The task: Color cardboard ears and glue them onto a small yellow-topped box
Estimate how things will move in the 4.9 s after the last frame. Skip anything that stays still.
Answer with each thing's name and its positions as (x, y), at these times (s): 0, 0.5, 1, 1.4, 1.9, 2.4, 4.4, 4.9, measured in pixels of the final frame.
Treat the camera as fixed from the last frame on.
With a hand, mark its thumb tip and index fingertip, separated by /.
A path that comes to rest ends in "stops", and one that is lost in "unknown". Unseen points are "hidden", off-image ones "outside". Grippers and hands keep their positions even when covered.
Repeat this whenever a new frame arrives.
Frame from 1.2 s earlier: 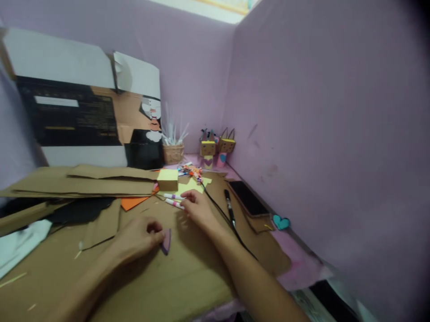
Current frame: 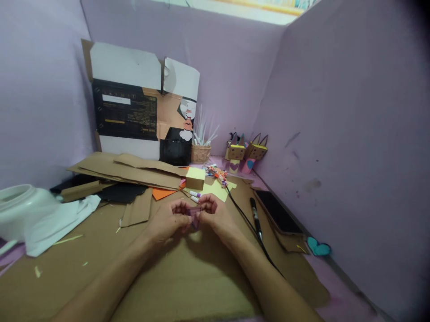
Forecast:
left hand: (193, 221)/(193, 215) (195, 214)/(193, 214) (195, 212)/(194, 216) (194, 208)/(194, 211) stops
right hand: (196, 217)/(200, 203) (195, 215)/(200, 201) (195, 216)/(199, 201) (196, 210)/(200, 202) (197, 207)/(201, 205) (196, 209)/(201, 207) (195, 219)/(201, 205) (191, 220)/(197, 207)

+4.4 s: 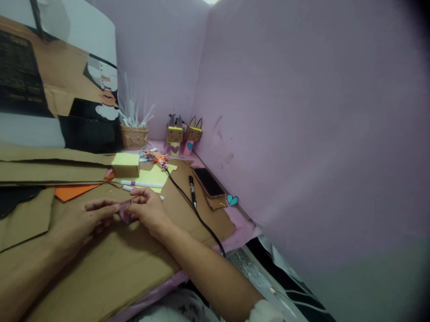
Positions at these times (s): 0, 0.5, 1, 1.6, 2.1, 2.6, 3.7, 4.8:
purple cardboard ears: (125, 213) (122, 216) (121, 216) (123, 212) (120, 210) (123, 208) (124, 202) (124, 211)
right hand: (124, 211)/(132, 194) (119, 214)/(126, 197) (121, 205)/(128, 193) (127, 204)/(131, 190) (126, 200)/(133, 189) (125, 198)/(135, 190) (124, 195)/(128, 194) (123, 208)/(124, 211)

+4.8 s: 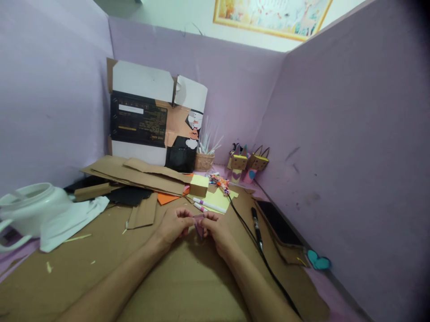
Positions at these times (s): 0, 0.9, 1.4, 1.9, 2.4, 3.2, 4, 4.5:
purple cardboard ears: (200, 225) (180, 219) (181, 219) (181, 222) (181, 219) (197, 224) stops
left hand: (198, 218)/(193, 221) (176, 214)/(178, 216) (178, 209)/(179, 213) (178, 212)/(177, 215) (176, 213)/(178, 212) (199, 215)/(195, 211) (202, 219)/(198, 222) (201, 213)/(200, 221)
right hand: (199, 222)/(199, 225) (222, 199)/(223, 200) unknown

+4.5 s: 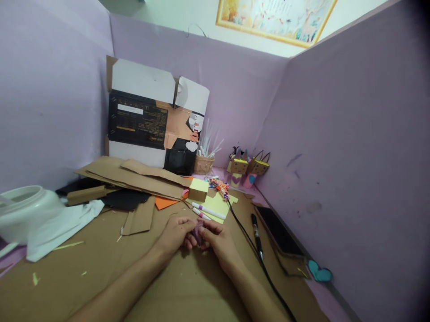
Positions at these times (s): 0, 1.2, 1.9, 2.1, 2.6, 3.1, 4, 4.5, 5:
purple cardboard ears: (198, 233) (160, 209) (159, 205) stops
small yellow-topped cardboard box: (198, 190) (198, 190) (195, 206) (196, 211) (190, 206) (183, 208) (181, 214) (189, 219) (191, 219)
left hand: (201, 221)/(199, 229) (160, 199)/(159, 205) (183, 204)/(191, 200) (190, 212)/(193, 202) (186, 206)/(188, 198) (175, 197)/(189, 200) (175, 198)/(188, 200) (180, 207)/(191, 200) (186, 207)/(197, 208)
right hand: (198, 228)/(193, 225) (207, 197)/(212, 180) (202, 201)/(200, 191) (208, 206)/(203, 197) (194, 220)/(198, 198) (207, 210)/(204, 209) (220, 202)/(207, 207) (195, 218)/(198, 203) (190, 223)/(199, 197)

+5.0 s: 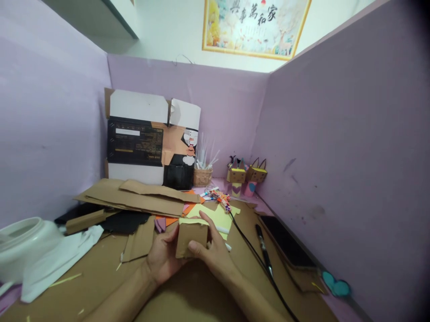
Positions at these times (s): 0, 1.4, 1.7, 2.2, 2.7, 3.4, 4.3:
small yellow-topped cardboard box: (192, 238) (197, 242) (193, 253) (196, 246) (196, 246) (196, 244) (187, 232)
right hand: (191, 243)/(199, 213) (197, 240)/(198, 220) (190, 254)/(190, 231) (192, 253)/(189, 230) (188, 253)/(188, 233) (192, 240)/(194, 229) (202, 229)/(199, 216)

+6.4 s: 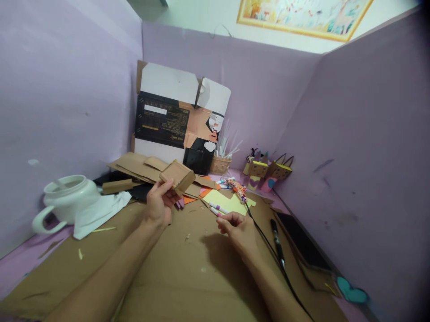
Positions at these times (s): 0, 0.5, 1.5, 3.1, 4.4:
small yellow-topped cardboard box: (177, 177) (169, 174) (167, 157) (182, 175) (213, 219)
left hand: (174, 180)/(172, 179) (166, 176)/(165, 176) (166, 158)/(163, 154) (183, 181)/(178, 173) (209, 230)/(210, 219)
right hand: (218, 215)/(220, 222) (196, 209)/(195, 210) (68, 287)/(69, 278) (160, 265)/(155, 276) (215, 237)/(222, 206)

